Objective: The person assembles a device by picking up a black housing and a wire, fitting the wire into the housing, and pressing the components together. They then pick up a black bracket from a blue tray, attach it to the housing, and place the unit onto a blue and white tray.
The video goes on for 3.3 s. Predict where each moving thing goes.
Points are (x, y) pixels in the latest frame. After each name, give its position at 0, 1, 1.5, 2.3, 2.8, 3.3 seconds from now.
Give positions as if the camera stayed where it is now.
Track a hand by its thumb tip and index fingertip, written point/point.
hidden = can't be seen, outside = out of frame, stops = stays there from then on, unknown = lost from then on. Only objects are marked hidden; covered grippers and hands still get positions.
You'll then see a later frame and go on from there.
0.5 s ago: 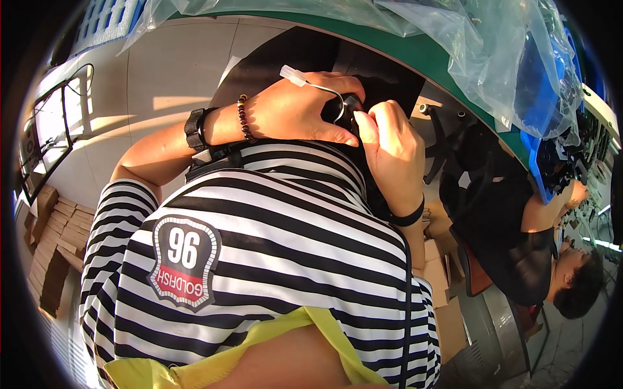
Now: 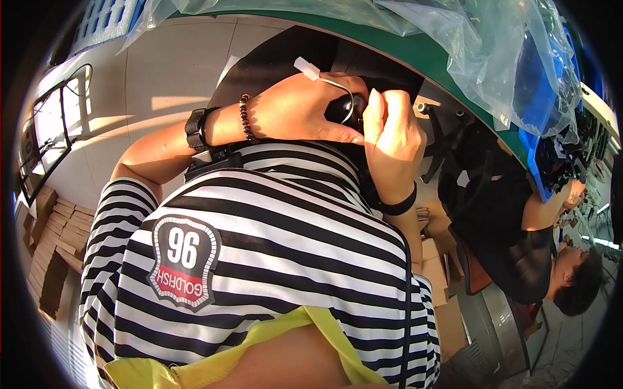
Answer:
right hand: (373, 96)/(380, 100) (363, 118)/(375, 113) (359, 112)/(377, 113) (372, 123)/(379, 111) (364, 123)/(381, 118) (363, 122)/(381, 122)

